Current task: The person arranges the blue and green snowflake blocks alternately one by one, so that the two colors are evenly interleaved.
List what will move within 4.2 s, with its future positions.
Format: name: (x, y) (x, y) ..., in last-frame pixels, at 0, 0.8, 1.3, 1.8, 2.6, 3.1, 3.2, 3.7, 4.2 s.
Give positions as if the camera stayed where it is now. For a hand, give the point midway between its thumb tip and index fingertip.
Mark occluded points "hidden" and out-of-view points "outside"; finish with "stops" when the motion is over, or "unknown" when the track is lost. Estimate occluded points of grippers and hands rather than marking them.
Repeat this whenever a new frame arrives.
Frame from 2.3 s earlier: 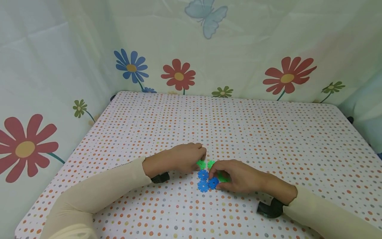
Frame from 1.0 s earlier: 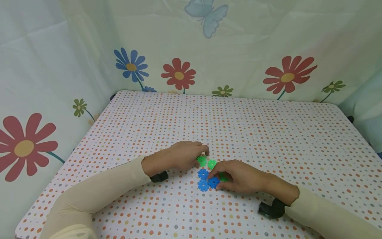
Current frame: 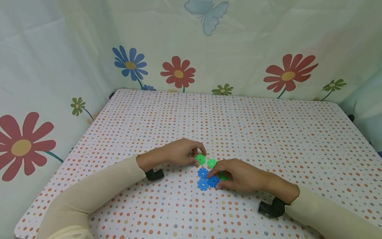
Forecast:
green snowflake block: (201, 159) (200, 160) (196, 146) (186, 127) (182, 125) (182, 128) stops
blue snowflake block: (213, 181) (215, 183) (215, 178) (211, 138) (196, 123) (194, 127) stops
left hand: (211, 160) (210, 161) (205, 146) (195, 128) (190, 126) (192, 128) stops
right hand: (219, 182) (220, 184) (222, 177) (220, 138) (205, 122) (202, 126) stops

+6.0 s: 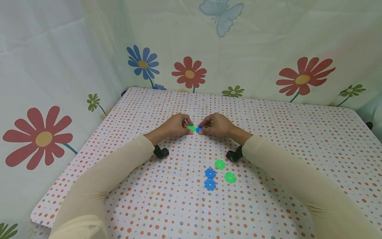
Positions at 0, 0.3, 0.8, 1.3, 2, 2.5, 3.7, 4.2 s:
left hand: (201, 129) (201, 129) (201, 129) (201, 129) (205, 124) (210, 127) stops
right hand: (207, 130) (208, 130) (207, 129) (212, 134) (229, 163) stops

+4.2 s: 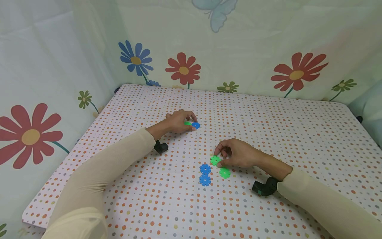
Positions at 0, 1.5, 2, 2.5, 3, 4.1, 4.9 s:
green snowflake block: (215, 160) (215, 161) (215, 162) (215, 162) (215, 163) (212, 153) (204, 126)
right hand: (225, 161) (223, 163) (224, 162) (223, 163) (223, 163) (219, 152) (212, 126)

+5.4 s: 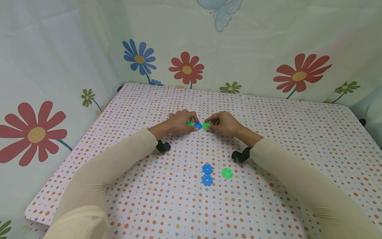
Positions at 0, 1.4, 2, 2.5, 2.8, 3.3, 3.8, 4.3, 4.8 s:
left hand: (206, 126) (206, 126) (206, 126) (206, 126) (206, 126) (206, 126) (206, 126) (208, 124) (215, 126)
right hand: (214, 125) (215, 126) (215, 127) (215, 127) (214, 127) (214, 127) (215, 126) (217, 131) (212, 157)

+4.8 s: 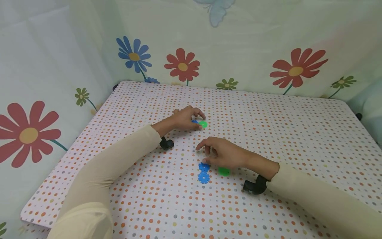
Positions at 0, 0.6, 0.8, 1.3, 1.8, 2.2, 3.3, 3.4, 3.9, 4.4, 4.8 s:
blue snowflake block: (204, 167) (204, 167) (204, 167) (205, 166) (206, 166) (205, 167) (206, 168) (206, 168) (207, 160) (213, 141) (216, 129)
right hand: (208, 155) (210, 166) (210, 167) (211, 168) (212, 168) (212, 168) (211, 169) (211, 169) (213, 161) (220, 141) (223, 129)

